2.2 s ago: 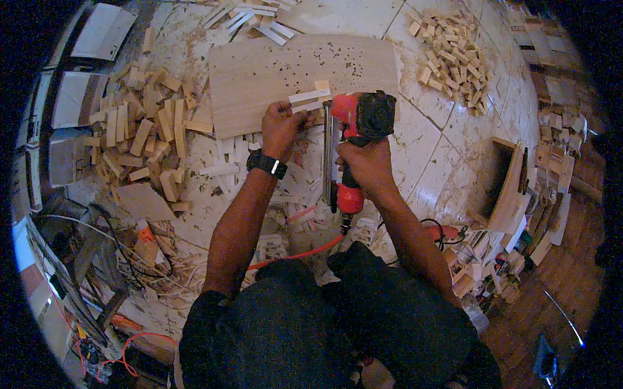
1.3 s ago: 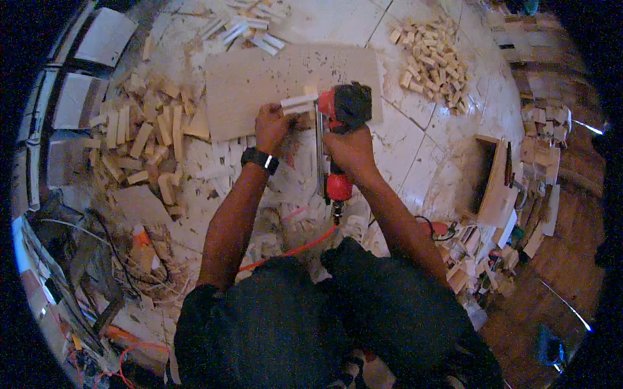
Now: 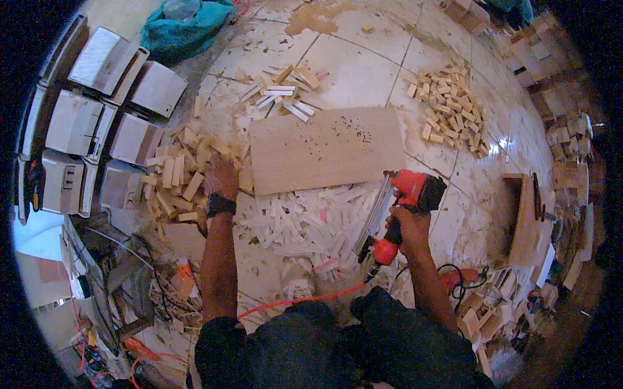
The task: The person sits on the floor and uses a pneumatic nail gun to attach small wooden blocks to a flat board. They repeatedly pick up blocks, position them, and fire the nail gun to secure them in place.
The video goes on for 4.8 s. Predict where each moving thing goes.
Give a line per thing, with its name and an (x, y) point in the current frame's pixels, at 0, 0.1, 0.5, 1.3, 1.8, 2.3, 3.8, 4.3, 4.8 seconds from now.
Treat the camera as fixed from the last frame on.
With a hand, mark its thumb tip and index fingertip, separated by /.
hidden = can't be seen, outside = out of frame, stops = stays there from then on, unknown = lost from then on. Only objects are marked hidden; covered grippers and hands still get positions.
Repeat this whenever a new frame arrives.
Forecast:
red and black pneumatic nail gun: (401, 206) (402, 204) (404, 206) (402, 205) (402, 205) (405, 205) (350, 184) (349, 185) (379, 189)
small wooden block: (224, 153) (251, 156) (334, 164) (338, 162) (327, 166) stops
left hand: (238, 160)/(226, 157) (263, 159)/(251, 156) (336, 165)/(318, 158) (339, 167)/(326, 164) (325, 172)/(316, 173) (350, 201)/(346, 192) (319, 168)/(319, 174) (320, 168)/(319, 174) (321, 168)/(318, 169)
right hand: (392, 208)/(398, 195) (392, 207)/(398, 194) (392, 211)/(397, 198) (391, 208)/(397, 200) (391, 210)/(395, 196) (393, 210)/(397, 197) (339, 196)/(345, 185) (341, 198)/(343, 185) (365, 197)/(370, 184)

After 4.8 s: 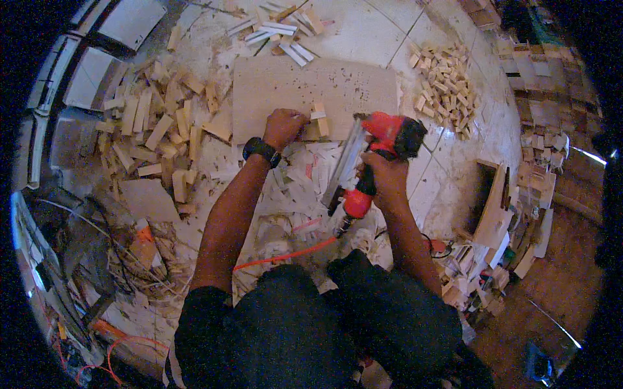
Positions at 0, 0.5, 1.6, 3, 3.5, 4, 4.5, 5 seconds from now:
red and black pneumatic nail gun: (377, 152) (392, 168) (396, 170) (348, 150) (343, 148) (382, 161) (394, 171) (392, 169)
thin white strip: hidden hidden (305, 150) (305, 126) (306, 126) (307, 120) hidden hidden
small wooden block: hidden hidden hidden hidden hidden hidden (220, 128) (272, 121)
left hand: (307, 119)/(302, 120) (310, 170)/(305, 157) (295, 155)/(304, 149) (293, 131)/(268, 113) (295, 132)/(271, 113) (296, 120)/(274, 102) (214, 129)/(220, 115) (271, 122)/(267, 117)
right hand: (362, 158)/(367, 145) (382, 169)/(386, 159) (386, 171)/(390, 159) (335, 162)/(340, 153) (332, 160)/(334, 146) (370, 164)/(375, 153) (385, 171)/(390, 157) (381, 171)/(386, 159)

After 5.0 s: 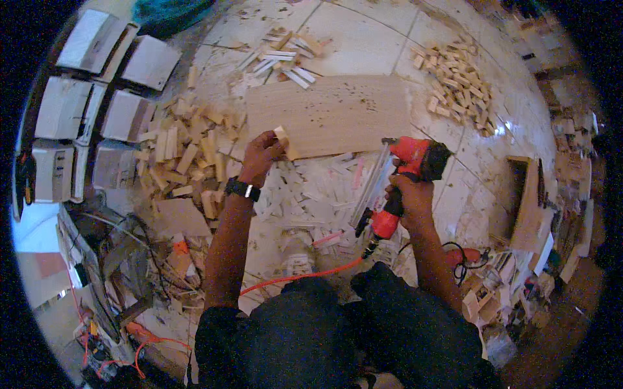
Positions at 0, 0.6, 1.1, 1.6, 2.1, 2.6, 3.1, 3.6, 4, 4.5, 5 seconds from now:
red and black pneumatic nail gun: (403, 175) (407, 176) (407, 176) (407, 175) (405, 174) (403, 175) (402, 175) (397, 174) (386, 166) (359, 157) (354, 155)
small wooden block: (285, 142) (331, 136) (331, 136) (331, 136) (331, 136) (338, 133) (333, 135) stops
thin white strip: hidden hidden hidden (343, 164) (331, 153) (305, 133) (304, 138) (319, 134) (324, 134) stops
left hand: (285, 143)/(283, 139) (328, 149)/(321, 145) (330, 177)/(325, 170) (334, 176)/(335, 167) (333, 166)/(321, 161) (331, 152)/(324, 150) (325, 154)/(316, 154) (316, 138)/(315, 144) (316, 139)/(317, 130) (316, 146)/(323, 131) (321, 142)/(326, 131)
right hand: (392, 179)/(396, 166) (395, 179)/(400, 172) (394, 178)/(399, 170) (396, 178)/(400, 168) (394, 179)/(398, 166) (392, 180)/(395, 167) (390, 178)/(394, 170) (384, 181)/(388, 167) (371, 177)/(377, 163) (345, 169)/(351, 158) (342, 166)/(347, 154)

